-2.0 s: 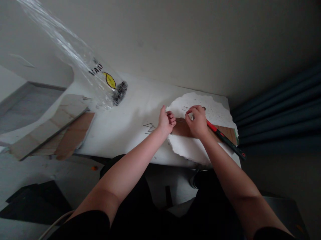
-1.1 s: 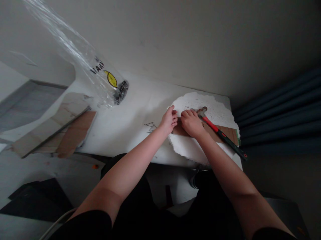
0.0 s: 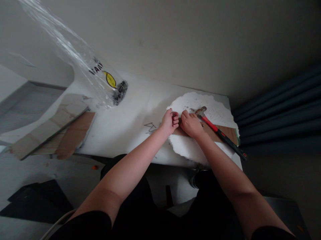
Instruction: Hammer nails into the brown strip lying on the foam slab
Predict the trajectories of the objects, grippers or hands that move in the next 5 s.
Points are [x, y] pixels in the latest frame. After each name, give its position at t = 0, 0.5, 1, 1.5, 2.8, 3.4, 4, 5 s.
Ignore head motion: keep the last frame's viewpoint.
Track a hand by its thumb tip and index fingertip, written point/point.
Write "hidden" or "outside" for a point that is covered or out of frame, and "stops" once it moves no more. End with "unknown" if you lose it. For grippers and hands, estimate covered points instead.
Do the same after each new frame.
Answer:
left hand: [172, 109]/[176, 114] [174, 110]/[175, 114] [172, 107]/[174, 114] [162, 103]/[174, 110] [166, 104]/[173, 112] [172, 105]/[173, 110] stops
right hand: [182, 121]/[182, 120] [184, 120]/[183, 119] [184, 119]/[184, 118] [192, 110]/[189, 111] [182, 117]/[181, 116] [180, 121]/[180, 122] stops

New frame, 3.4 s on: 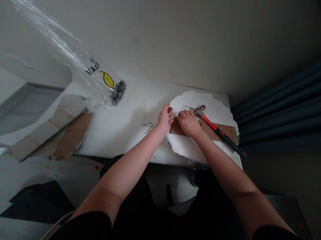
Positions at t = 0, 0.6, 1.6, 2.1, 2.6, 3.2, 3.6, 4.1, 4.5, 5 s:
left hand: [170, 104]/[171, 110] [171, 105]/[172, 110] [171, 104]/[172, 110] [172, 104]/[172, 110] [172, 105]/[172, 111] [168, 104]/[174, 111] [167, 105]/[176, 110] [162, 102]/[167, 107] [165, 101]/[169, 108] [166, 103]/[170, 109]
right hand: [179, 120]/[179, 121] [179, 120]/[179, 121] [180, 119]/[180, 119] [181, 118]/[180, 118] [181, 116]/[180, 117] [185, 111]/[185, 114] [174, 120]/[173, 119] [178, 119]/[177, 119] stops

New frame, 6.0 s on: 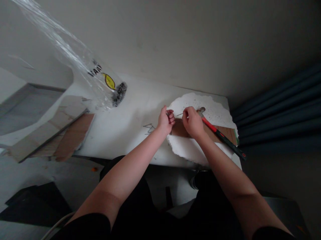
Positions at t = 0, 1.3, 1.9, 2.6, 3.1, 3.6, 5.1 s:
right hand: [184, 114]/[182, 114] [177, 122]/[177, 124] [177, 122]/[177, 123] [177, 122]/[176, 124] [176, 122]/[176, 123] [178, 120]/[178, 120] [176, 122]/[175, 123]

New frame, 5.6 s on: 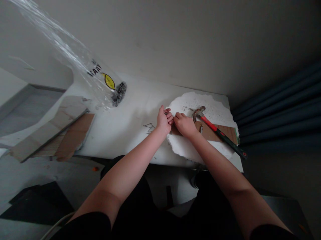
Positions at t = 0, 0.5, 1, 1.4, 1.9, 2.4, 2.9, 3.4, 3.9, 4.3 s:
bunch of nails: hidden hidden hidden [166, 113] [167, 115] [166, 114] [165, 114] [168, 115] [159, 118] [154, 129]
left hand: [163, 106]/[168, 110] [162, 106]/[169, 110] [162, 105]/[168, 110] [162, 105]/[168, 110] [161, 105]/[167, 110] [161, 104]/[167, 109] [160, 105]/[166, 109] [169, 108]/[169, 109] [161, 113]/[161, 112] [152, 132]/[154, 128]
right hand: [175, 121]/[175, 123] [175, 121]/[175, 122] [176, 121]/[175, 122] [176, 121]/[175, 122] [175, 120]/[175, 119] [176, 119]/[176, 119] [183, 110]/[182, 111] [171, 120]/[170, 120] [189, 123]/[187, 122] [208, 127]/[205, 125]

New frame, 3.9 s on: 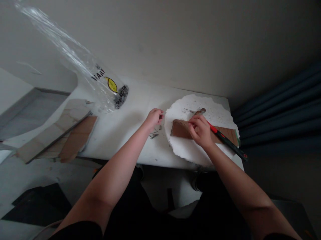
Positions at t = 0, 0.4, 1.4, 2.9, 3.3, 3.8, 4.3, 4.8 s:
bunch of nails: [160, 120] [156, 133] [153, 130] stops
left hand: [162, 115]/[162, 114] [152, 134]/[155, 130] [147, 130]/[150, 127] [174, 121]/[174, 118] [177, 125]/[180, 123] [176, 121]/[176, 121] stops
right hand: [189, 125]/[187, 124] [208, 128]/[205, 127] [212, 129]/[215, 128] [211, 129]/[212, 128] stops

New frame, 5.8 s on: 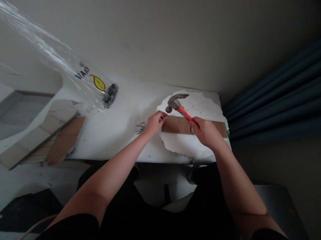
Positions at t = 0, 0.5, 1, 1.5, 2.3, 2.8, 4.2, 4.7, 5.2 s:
claw hammer with red and black handle: [192, 121] [190, 123] [190, 121] [189, 122] [188, 126] [188, 126] [191, 123] stops
left hand: [166, 118]/[167, 117] [166, 117]/[167, 117] [166, 118]/[166, 118] [166, 118]/[166, 118] [165, 118]/[166, 118] [158, 116]/[161, 113] [143, 123]/[144, 120] [142, 132]/[142, 131] [140, 130]/[140, 127]
right hand: [191, 122]/[191, 127] [188, 122]/[188, 127] [188, 122]/[186, 125] [188, 123]/[186, 125] [186, 126]/[186, 128] [186, 127]/[186, 129] [190, 124]/[188, 126] stops

